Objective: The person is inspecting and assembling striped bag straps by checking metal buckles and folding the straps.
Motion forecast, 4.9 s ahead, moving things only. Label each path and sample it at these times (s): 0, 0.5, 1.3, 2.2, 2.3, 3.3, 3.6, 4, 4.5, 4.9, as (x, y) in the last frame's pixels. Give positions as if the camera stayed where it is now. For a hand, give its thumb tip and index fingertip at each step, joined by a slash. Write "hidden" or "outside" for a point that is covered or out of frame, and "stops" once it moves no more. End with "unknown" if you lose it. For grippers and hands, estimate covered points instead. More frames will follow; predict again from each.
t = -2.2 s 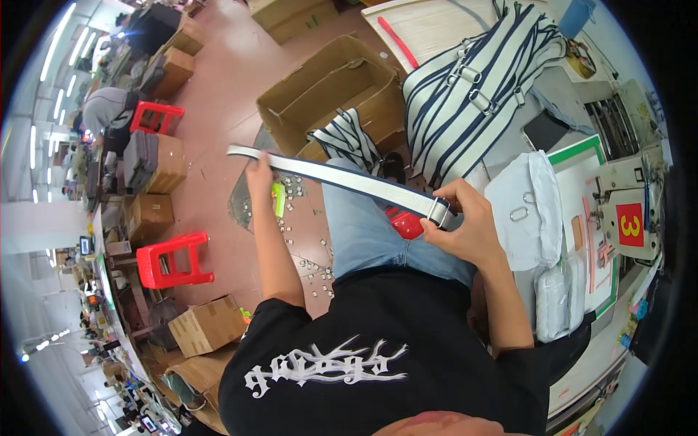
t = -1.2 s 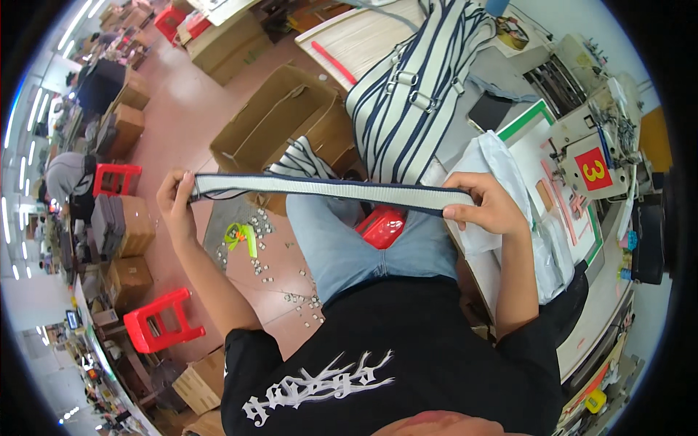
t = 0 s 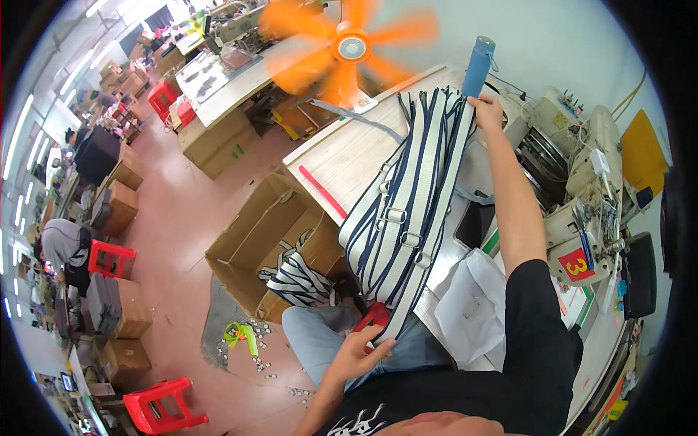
white and navy striped strap with buckle: hidden hidden (311, 270) (299, 306) (299, 306) (372, 343) (333, 314) (315, 304) (284, 322) (329, 345)
left hand: (393, 343)/(390, 340) (374, 327)/(371, 318) (330, 283)/(324, 273) (257, 273)/(248, 260) (248, 269)/(238, 257) (385, 358)/(391, 352) (349, 325)/(352, 303) (325, 326)/(331, 306) (173, 225)/(179, 216) (237, 248)/(247, 231)
right hand: (468, 98)/(479, 95) (462, 105)/(461, 102) (453, 333)/(452, 333) (338, 346)/(335, 341) (345, 349)/(342, 343) (383, 327)/(378, 319) (365, 338)/(345, 320) (327, 333)/(323, 316) (392, 393)/(386, 396) (440, 405)/(420, 397)

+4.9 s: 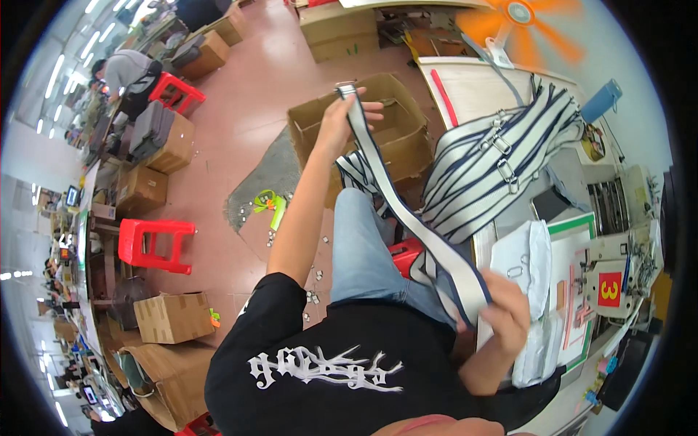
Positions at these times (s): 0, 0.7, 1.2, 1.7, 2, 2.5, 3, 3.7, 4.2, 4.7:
white and navy striped strap with buckle: (401, 209) (445, 182) (422, 164) (391, 210) (395, 217) (428, 217) (421, 220) (440, 235) (437, 237) (448, 240)
rectangular metal ring: (514, 272) (514, 272) (514, 272) (514, 272) (514, 272) (514, 272) (513, 270) (511, 265) (466, 241) (463, 243)
left hand: (350, 95)/(363, 89) (439, 171)/(454, 156) (403, 116)/(422, 120) (298, 91)/(308, 91) (347, 101)/(356, 103) (424, 191)/(437, 190) (423, 202)/(432, 207) (450, 242)/(450, 246) (449, 251)/(445, 253) (454, 251)/(450, 257)
right hand: (490, 314)/(466, 302) (453, 180)/(454, 168) (427, 200)/(435, 179) (478, 344)/(466, 340) (476, 319)/(458, 309) (427, 215)/(433, 223) (490, 247)/(496, 246) (514, 273)/(520, 271) (470, 252)/(466, 243) (464, 253)/(470, 244)

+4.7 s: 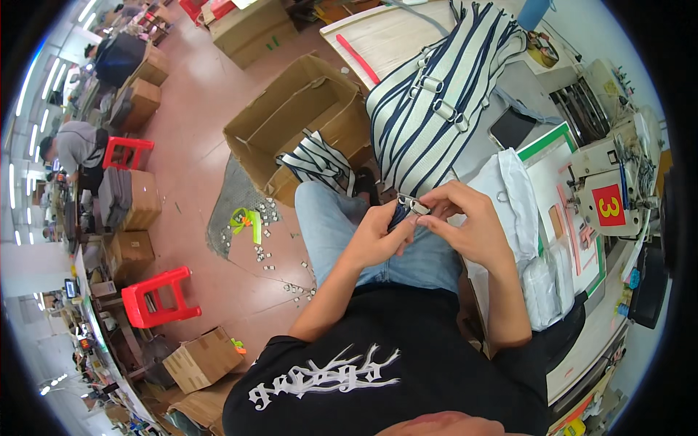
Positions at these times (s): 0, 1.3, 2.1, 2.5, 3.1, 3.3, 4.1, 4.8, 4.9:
white and navy striped strap with buckle: (405, 209) (383, 182) (397, 175) (393, 186) (405, 183) (404, 183) (414, 184) (383, 179) (377, 178)
left hand: (416, 217)/(416, 224) (376, 172)/(390, 151) (387, 181)/(401, 162) (377, 184)/(388, 163) (393, 184)/(388, 178) (395, 188)/(394, 168) (393, 184)/(394, 172) (370, 162)/(370, 175) (359, 157)/(357, 171)
right hand: (425, 219)/(429, 206) (400, 182)/(404, 165) (411, 171)/(411, 147) (410, 180)/(406, 169) (421, 180)/(413, 167) (417, 176)/(414, 157) (399, 197)/(398, 163) (381, 197)/(389, 170) (377, 200)/(389, 173)

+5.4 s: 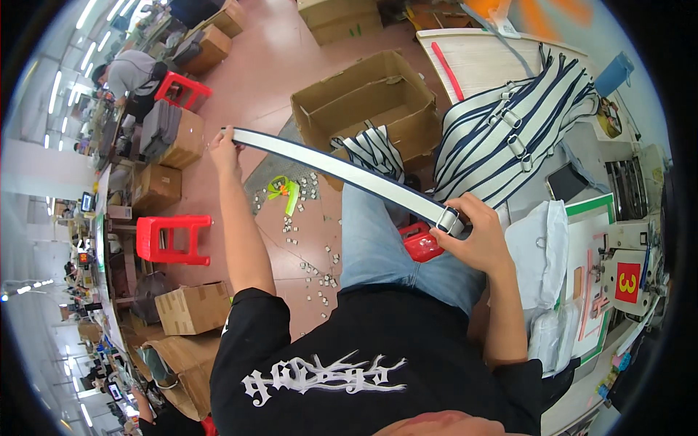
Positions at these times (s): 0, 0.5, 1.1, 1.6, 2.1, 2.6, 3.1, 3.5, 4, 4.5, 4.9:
white and navy striped strap with buckle: (344, 171) (416, 223) (395, 202) (390, 196) (396, 191) (406, 193) (456, 140) (545, 161) (543, 165) (523, 189) hidden
left hand: (230, 125)/(234, 129) (405, 212)/(410, 201) (294, 118)/(289, 131) (265, 127)/(262, 144) (261, 143)/(255, 159) (271, 159)/(265, 172) (312, 125)/(310, 130) (440, 235)/(436, 229) (447, 242)/(450, 233) (423, 237)/(419, 232) (397, 175)/(401, 172)
right hand: (438, 232)/(449, 208) (411, 239)/(416, 205) (460, 279)/(463, 255) (483, 270)/(492, 242) (515, 238)/(526, 236) (531, 237)/(531, 212) (585, 175)/(585, 164) (615, 100)/(620, 96) (598, 85)/(605, 91) (595, 110)/(590, 107) (535, 262)/(530, 256)

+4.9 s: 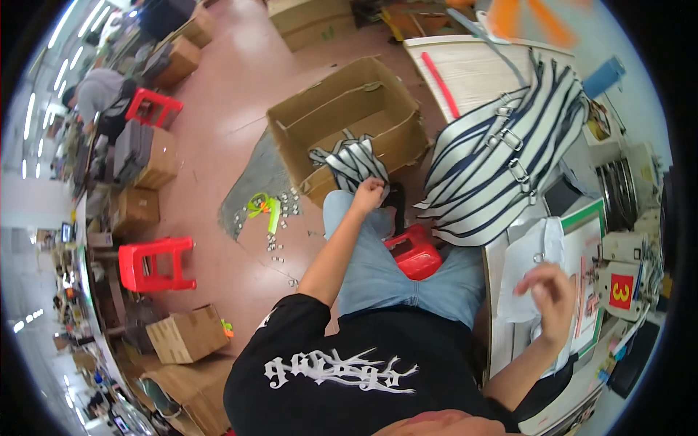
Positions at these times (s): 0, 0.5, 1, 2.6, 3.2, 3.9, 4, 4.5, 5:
white and navy striped strap with buckle: hidden (370, 169) (367, 164) (454, 230) (383, 149) (427, 218) (425, 233) (442, 201) (401, 179)
left hand: (380, 189)/(384, 186) (376, 180)/(377, 162) (358, 155)/(360, 145) (453, 262)/(439, 263) (398, 132)/(436, 115) (290, 87)/(289, 75) (318, 98)/(320, 81) (435, 221)/(457, 166) (362, 104)/(391, 101)
right hand: (536, 287)/(531, 278) (502, 298)/(501, 289) (452, 261)/(449, 248) (469, 231)/(465, 198) (391, 203)/(383, 198) (539, 338)/(517, 330) (524, 329)/(503, 316) (457, 206)/(456, 189) (428, 240)/(427, 229)

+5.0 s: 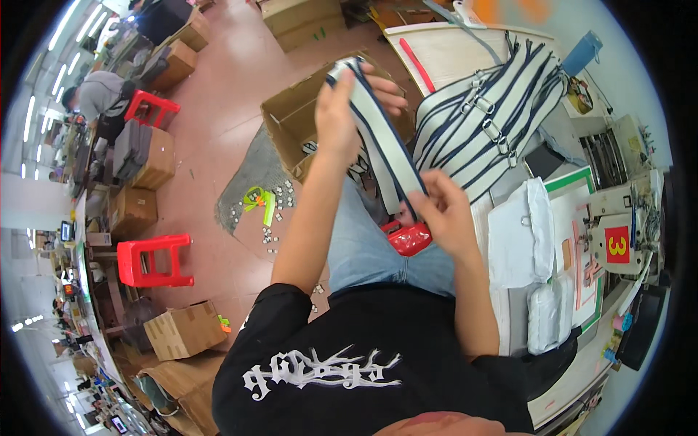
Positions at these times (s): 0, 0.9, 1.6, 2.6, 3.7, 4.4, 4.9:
white and navy striped strap with buckle: (382, 136) (356, 182) (400, 169) (426, 199) (406, 212) (401, 223) (404, 218)
left hand: (345, 71)/(371, 69) (363, 84)/(381, 87) (387, 111)/(396, 110) (435, 212)/(433, 201) (427, 220)/(424, 217) (409, 245)/(414, 227) (412, 230)/(412, 218)
right hand: (412, 195)/(410, 187) (428, 233)/(432, 210) (427, 226)/(427, 207) (453, 201)/(451, 202) (430, 197)/(433, 201) (419, 225)/(419, 213) (427, 223)/(430, 200)

